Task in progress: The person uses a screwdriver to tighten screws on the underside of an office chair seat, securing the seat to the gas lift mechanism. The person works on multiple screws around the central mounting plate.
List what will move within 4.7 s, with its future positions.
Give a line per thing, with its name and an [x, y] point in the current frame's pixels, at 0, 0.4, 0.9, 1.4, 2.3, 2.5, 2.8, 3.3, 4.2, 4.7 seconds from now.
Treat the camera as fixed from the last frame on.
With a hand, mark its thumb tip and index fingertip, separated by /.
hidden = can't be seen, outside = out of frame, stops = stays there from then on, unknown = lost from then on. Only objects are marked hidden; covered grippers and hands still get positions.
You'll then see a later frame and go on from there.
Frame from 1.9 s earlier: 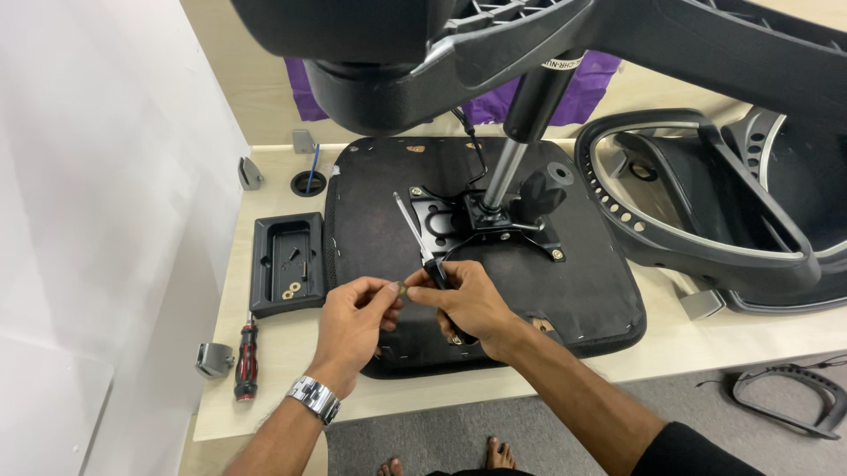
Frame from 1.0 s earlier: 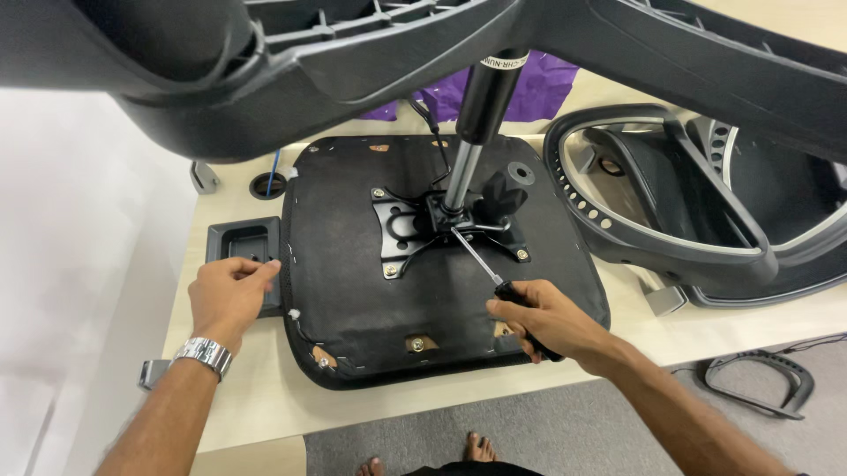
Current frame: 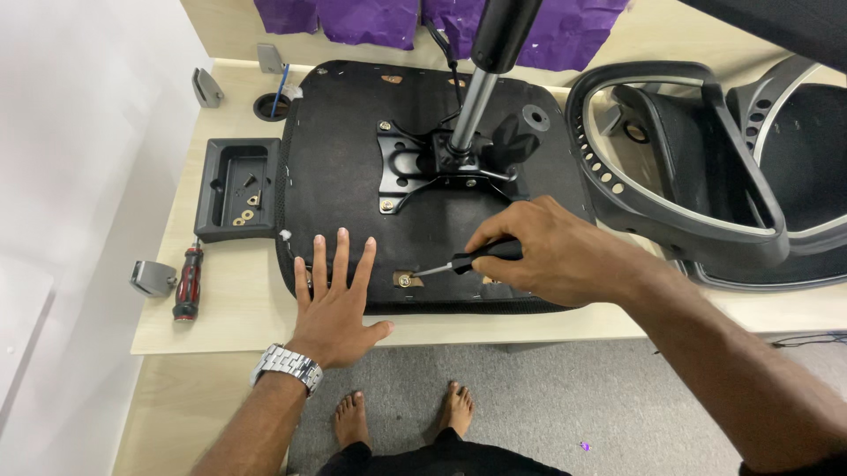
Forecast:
black-handled screwdriver: [468, 260] [449, 259] [413, 261] [406, 260] [404, 257] [414, 250] [417, 241] [412, 243] [424, 242] [415, 243]
left hand: [390, 331]/[369, 242] [389, 329]/[370, 241] [389, 312]/[359, 230] stops
right hand: [475, 269]/[483, 262] [453, 265]/[455, 251] [431, 259]/[450, 253] [420, 267]/[431, 242] [406, 240]/[428, 240] [431, 247]/[441, 239] [424, 253]/[412, 243] [436, 240]/[430, 236] [438, 248]/[432, 229] [426, 241]/[426, 243]

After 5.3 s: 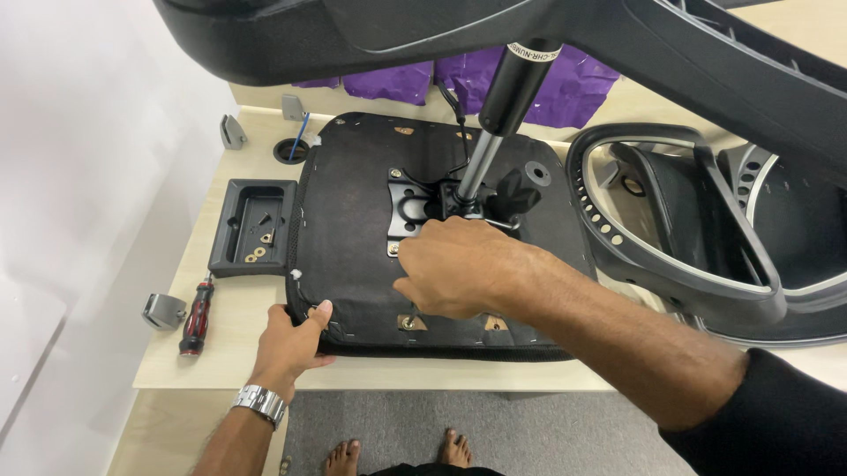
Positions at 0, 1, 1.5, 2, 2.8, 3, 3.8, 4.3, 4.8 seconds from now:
black-handled screwdriver: [416, 304] [423, 288] [419, 297] [418, 285] [422, 295] [420, 295] [412, 280] [424, 288] [424, 293]
right hand: [402, 292]/[439, 290] [430, 305]/[421, 295] [403, 285]/[435, 277] [399, 306]/[418, 282] [398, 265]/[417, 261] [404, 283]/[396, 256] [384, 262]/[387, 247] [411, 280]/[412, 251] [409, 256]/[422, 253]

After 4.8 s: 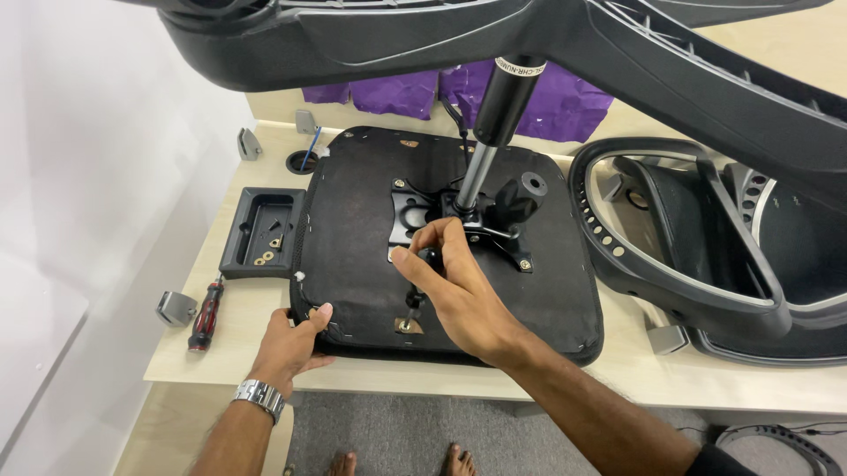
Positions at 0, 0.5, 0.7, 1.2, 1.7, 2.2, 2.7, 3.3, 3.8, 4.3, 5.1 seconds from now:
black-handled screwdriver: [417, 291] [417, 289] [417, 283] [406, 277] [403, 277] [414, 282] [422, 289] [428, 291] [417, 296] [421, 289] [418, 299]
right hand: [402, 254]/[416, 253] [407, 270]/[411, 254] [422, 251]/[409, 239] [415, 235]/[402, 222] [407, 251]/[381, 218] [415, 259]/[392, 255] [408, 250]/[402, 216] [465, 293]/[433, 303] [416, 297]/[439, 289] [412, 300]/[450, 272] [404, 298]/[455, 296]

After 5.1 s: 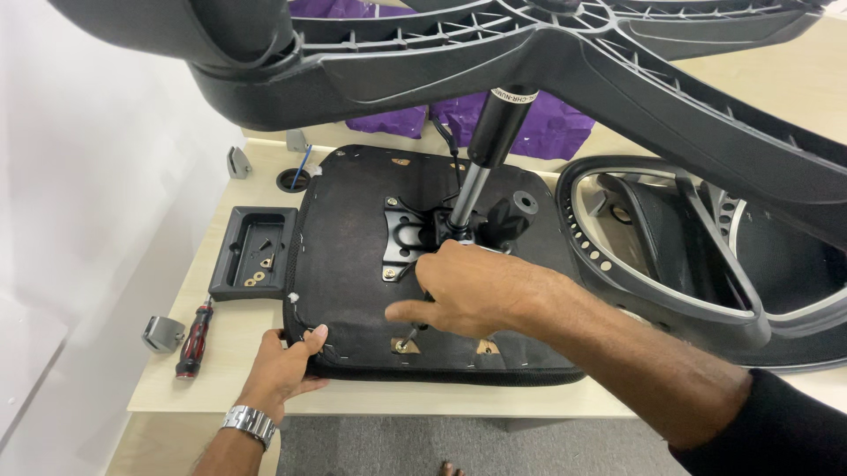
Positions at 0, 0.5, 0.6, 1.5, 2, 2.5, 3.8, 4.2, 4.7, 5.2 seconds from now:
black-handled screwdriver: [421, 320] [419, 318] [425, 307] [426, 310] [430, 313] [431, 306] [424, 315] stops
right hand: [407, 319]/[457, 316] [414, 351]/[423, 314] [406, 335]/[460, 314] [427, 313]/[429, 303] [416, 296]/[471, 308] [416, 313]/[444, 297] [418, 338]/[415, 302] [425, 317]/[442, 309] [393, 324]/[440, 308] [441, 321]/[419, 318]

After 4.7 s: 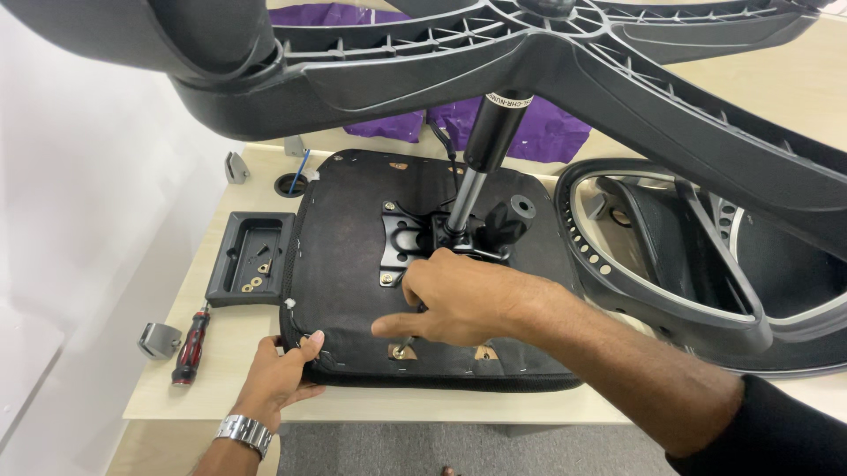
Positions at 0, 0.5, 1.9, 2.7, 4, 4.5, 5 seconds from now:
black-handled screwdriver: [418, 317] [420, 318] [418, 320] [422, 321] [412, 309] [398, 315] [414, 316]
right hand: [389, 332]/[437, 315] [437, 329]/[415, 326] [427, 324]/[425, 320] [438, 334]/[421, 322] [393, 330]/[393, 294] [364, 340]/[398, 327] [426, 321]/[409, 326]

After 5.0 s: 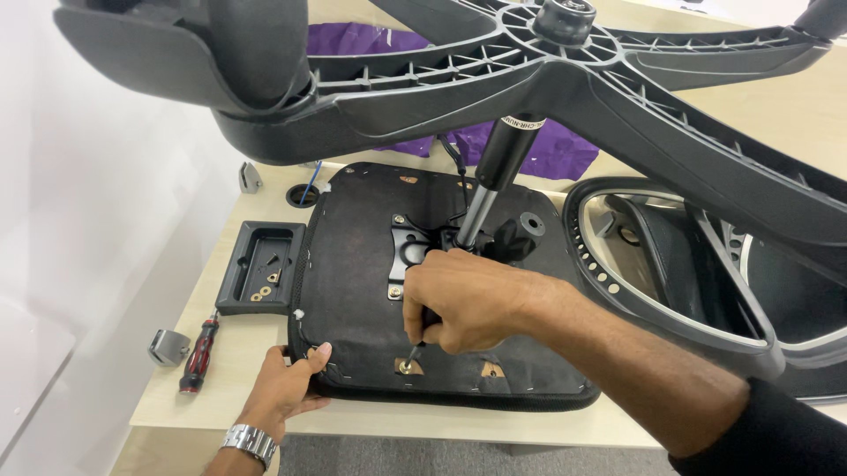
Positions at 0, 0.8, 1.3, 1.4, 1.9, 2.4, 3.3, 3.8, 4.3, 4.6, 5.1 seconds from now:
right hand: [438, 335]/[421, 339] [444, 346]/[428, 335] [443, 343]/[459, 340] [450, 347]/[437, 337] [412, 327]/[442, 328] [395, 349]/[414, 311] [411, 338]/[449, 332] [417, 369]/[464, 340] [446, 340]/[441, 325] [420, 332]/[433, 320] [415, 341]/[396, 315]

